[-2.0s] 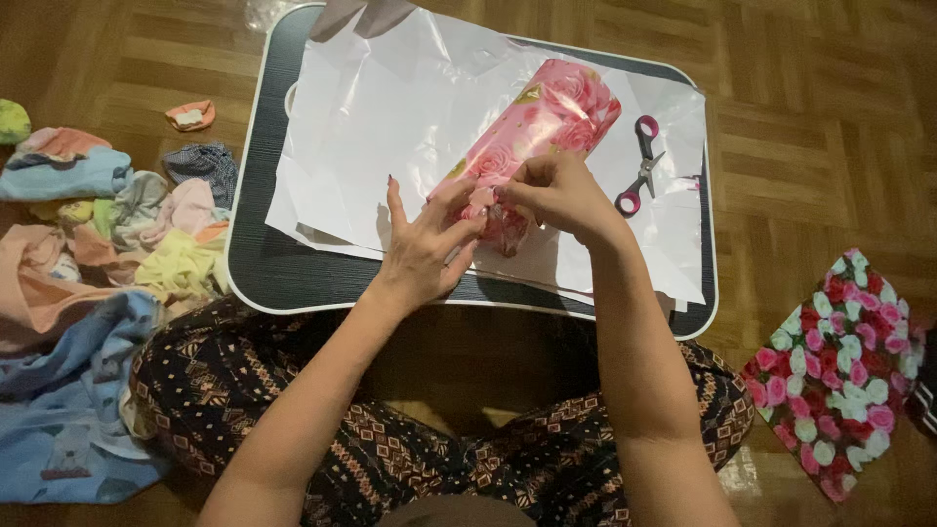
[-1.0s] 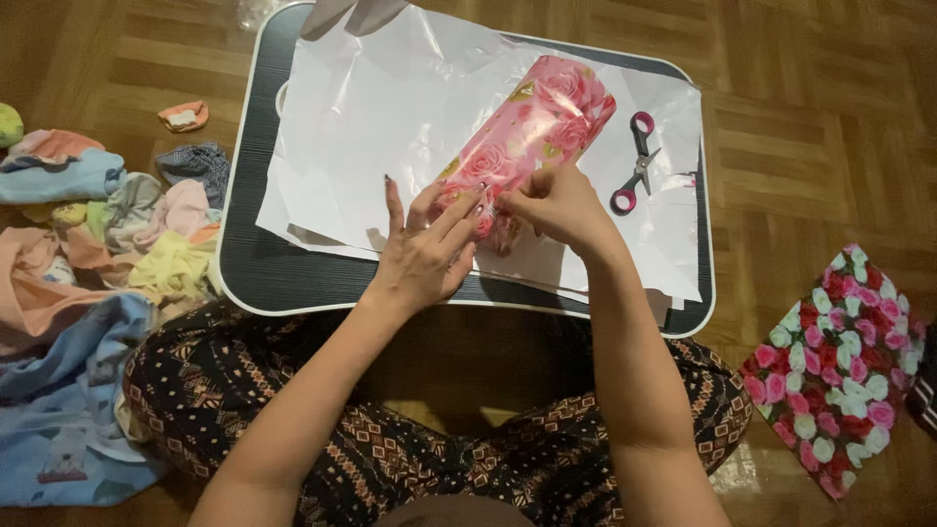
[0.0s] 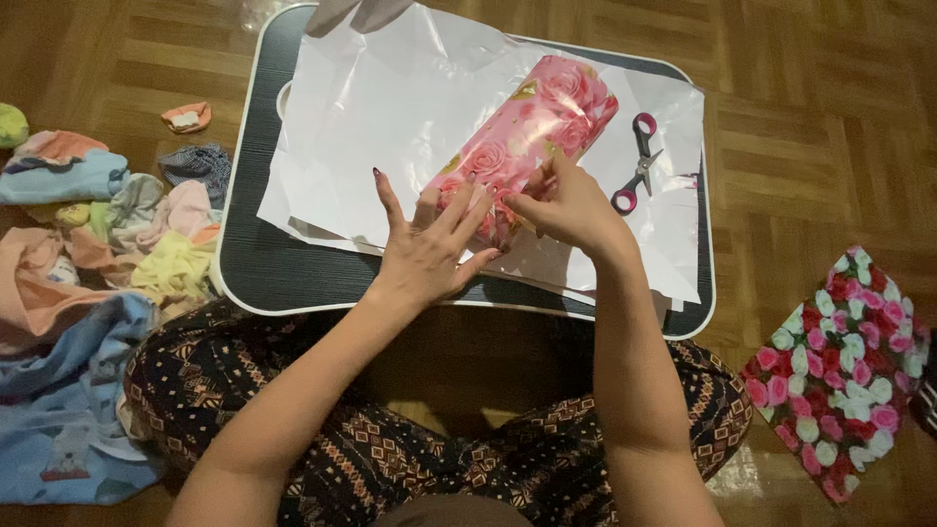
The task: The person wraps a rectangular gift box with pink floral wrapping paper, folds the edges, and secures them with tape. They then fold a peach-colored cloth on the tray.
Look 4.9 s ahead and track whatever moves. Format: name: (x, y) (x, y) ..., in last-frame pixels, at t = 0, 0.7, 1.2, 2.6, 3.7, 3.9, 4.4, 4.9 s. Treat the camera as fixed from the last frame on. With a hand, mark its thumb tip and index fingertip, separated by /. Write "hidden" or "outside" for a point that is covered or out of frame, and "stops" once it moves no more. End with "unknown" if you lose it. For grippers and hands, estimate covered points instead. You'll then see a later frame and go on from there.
gift box wrapped in pink floral paper: (526, 145) (526, 141) (524, 138) (487, 135) stops
yellow tape roll: hidden (540, 209) (538, 213) (528, 184) (538, 188) (540, 187) (531, 141) (504, 122)
scissors with pink and black handles: (643, 165) (643, 165) (646, 162) (604, 227) (521, 243) (523, 244) (537, 234) (596, 210)
left hand: (494, 254)/(488, 190) (522, 233)/(525, 190) (532, 212)/(541, 179) (532, 184)/(524, 174) (548, 186)/(534, 172) (545, 184)/(532, 170) (529, 130)/(521, 130) (486, 109)/(493, 113)
right hand: (505, 196)/(534, 190) (552, 184)/(553, 177) (607, 190)/(646, 190) (583, 248)/(587, 236) (490, 257)/(513, 264) (498, 256)/(502, 263) (529, 255)/(548, 240) (598, 227)/(596, 215)

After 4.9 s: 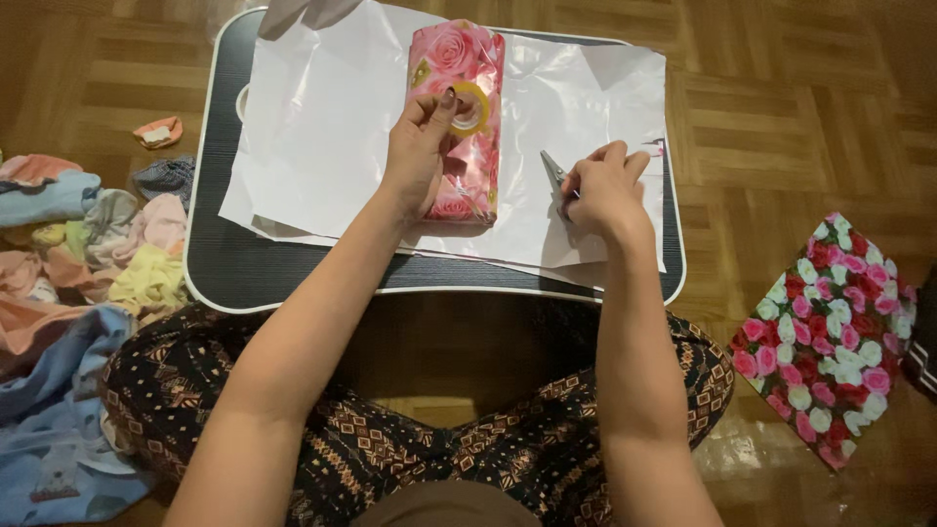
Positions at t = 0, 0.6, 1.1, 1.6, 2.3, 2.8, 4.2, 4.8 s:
gift box wrapped in pink floral paper: (454, 124) (451, 122) (449, 127) (452, 131) (451, 143) (434, 131) (450, 125) (448, 121)
yellow tape roll: (464, 108) (445, 105) (469, 114) (551, 163) (566, 173) stops
scissors with pink and black handles: (562, 187) (571, 212) stops
left hand: (445, 97)/(455, 102) (424, 98)/(435, 97) (459, 110)/(460, 99) (486, 232)/(457, 163) (388, 194)/(417, 132) (451, 147)/(426, 107) (409, 196)/(416, 127) (410, 192)/(429, 137)
right hand: (572, 207)/(569, 196) (455, 178)/(486, 137) (477, 161)/(511, 110) (551, 157)/(568, 142) (576, 177)/(600, 156) (578, 182)/(583, 169) (490, 198)/(486, 131) (496, 188)/(483, 135)

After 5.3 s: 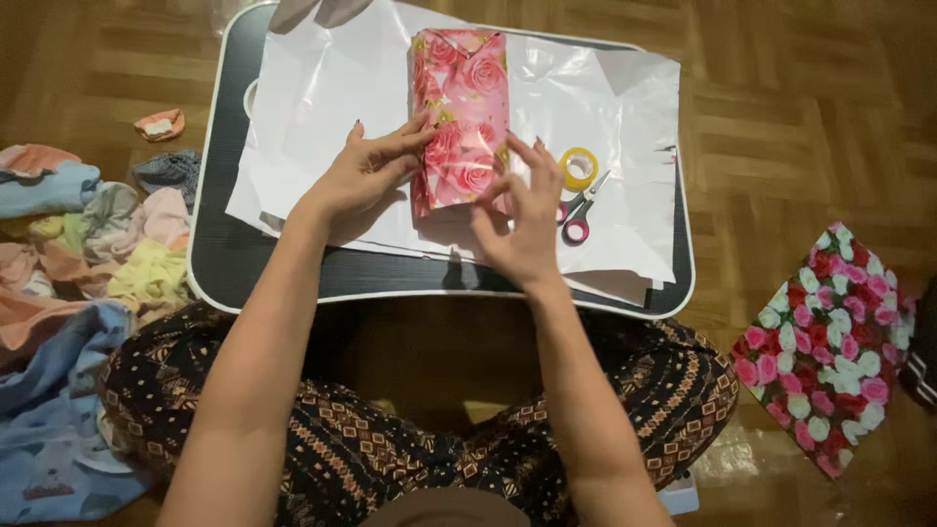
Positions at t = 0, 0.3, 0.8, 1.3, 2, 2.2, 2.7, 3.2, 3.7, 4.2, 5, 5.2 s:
left hand: (414, 164)/(439, 137) (418, 164)/(443, 143) (431, 189)/(447, 143) (432, 192)/(442, 139) (432, 200)/(451, 157) (435, 185)/(451, 155) (432, 198)/(452, 159) (435, 185)/(446, 167) (437, 175)/(436, 167) (437, 175)/(434, 168) (436, 187)/(441, 170) (423, 195)/(443, 174)
right hand: (482, 212)/(491, 203) (421, 229)/(451, 221) (460, 199)/(465, 180) (497, 203)/(494, 198) (498, 179)/(486, 151) (497, 179)/(485, 151) (499, 185)/(480, 148) (490, 195)/(471, 157) (482, 193)/(472, 159) (464, 222)/(449, 173) (480, 194)/(470, 158) (486, 185)/(477, 147)

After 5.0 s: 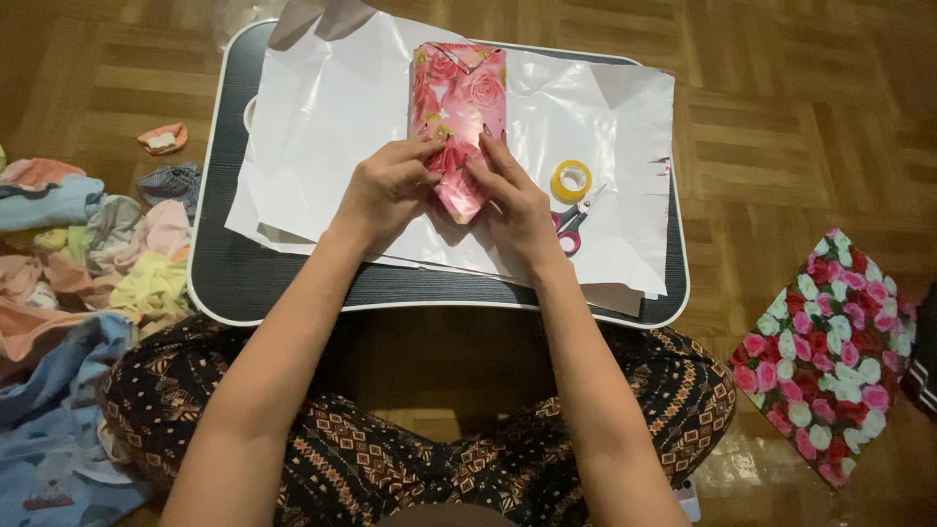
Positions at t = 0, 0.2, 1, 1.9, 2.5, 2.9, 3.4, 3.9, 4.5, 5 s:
left hand: (432, 193)/(436, 177) (419, 202)/(438, 181) (431, 198)/(432, 186) (421, 210)/(437, 195) (424, 220)/(441, 197) (433, 208)/(447, 191) (427, 206)/(436, 184) (425, 200)/(432, 187) (423, 198)/(422, 191) (432, 186)/(420, 193)
right hand: (475, 200)/(465, 164) (481, 191)/(471, 153) (464, 222)/(451, 182) (483, 229)/(450, 193) (486, 227)/(470, 182) (494, 225)/(466, 177) (484, 207)/(475, 183) (484, 208)/(476, 186) (487, 203)/(486, 192) (476, 198)/(489, 194)

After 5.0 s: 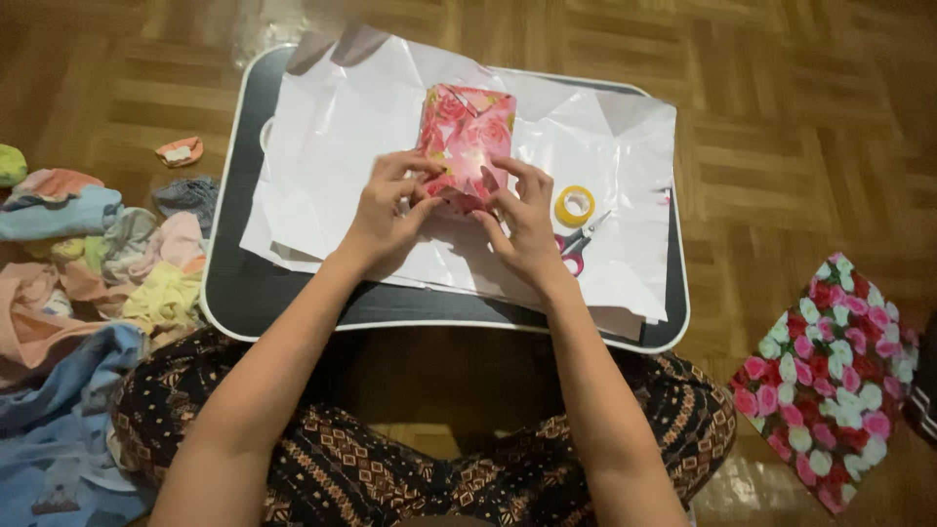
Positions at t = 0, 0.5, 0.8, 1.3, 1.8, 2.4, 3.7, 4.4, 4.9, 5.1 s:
yellow tape roll: (574, 205) (574, 205) (574, 205) (574, 205) (574, 205) (571, 204) (465, 152) (468, 164) stops
left hand: (438, 203)/(425, 210) (443, 199)/(429, 191) (442, 189)/(428, 194) (445, 182)/(419, 168) (460, 202)/(468, 164) (460, 198)/(471, 173) (457, 162)/(448, 123) (460, 180)/(467, 147) (454, 169)/(455, 146) (455, 171)/(456, 153)
right hand: (481, 215)/(493, 212) (483, 205)/(491, 205) (477, 205)/(487, 208) (472, 185)/(508, 157) (480, 184)/(504, 150) (557, 223)/(572, 214) (495, 161)/(486, 157) (491, 165)/(474, 161) (484, 179)/(473, 176) (491, 180)/(480, 177)

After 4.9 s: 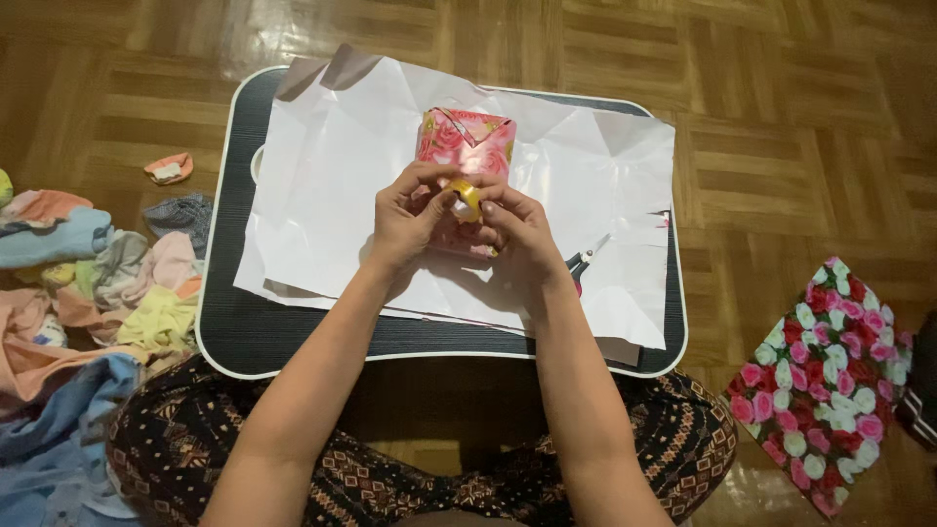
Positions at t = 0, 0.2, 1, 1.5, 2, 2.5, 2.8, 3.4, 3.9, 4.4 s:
left hand: (455, 194)/(456, 170) (456, 196)/(457, 178) (464, 202)/(468, 189) (466, 211)/(469, 196) (469, 212)/(470, 196) (466, 208)/(470, 192) (466, 209)/(469, 196) stops
right hand: (485, 205)/(474, 201) (493, 208)/(482, 204) (489, 207)/(481, 206) (487, 207)/(483, 201) (492, 204)/(488, 209) (492, 209)/(480, 208) (491, 213)/(481, 212) stops

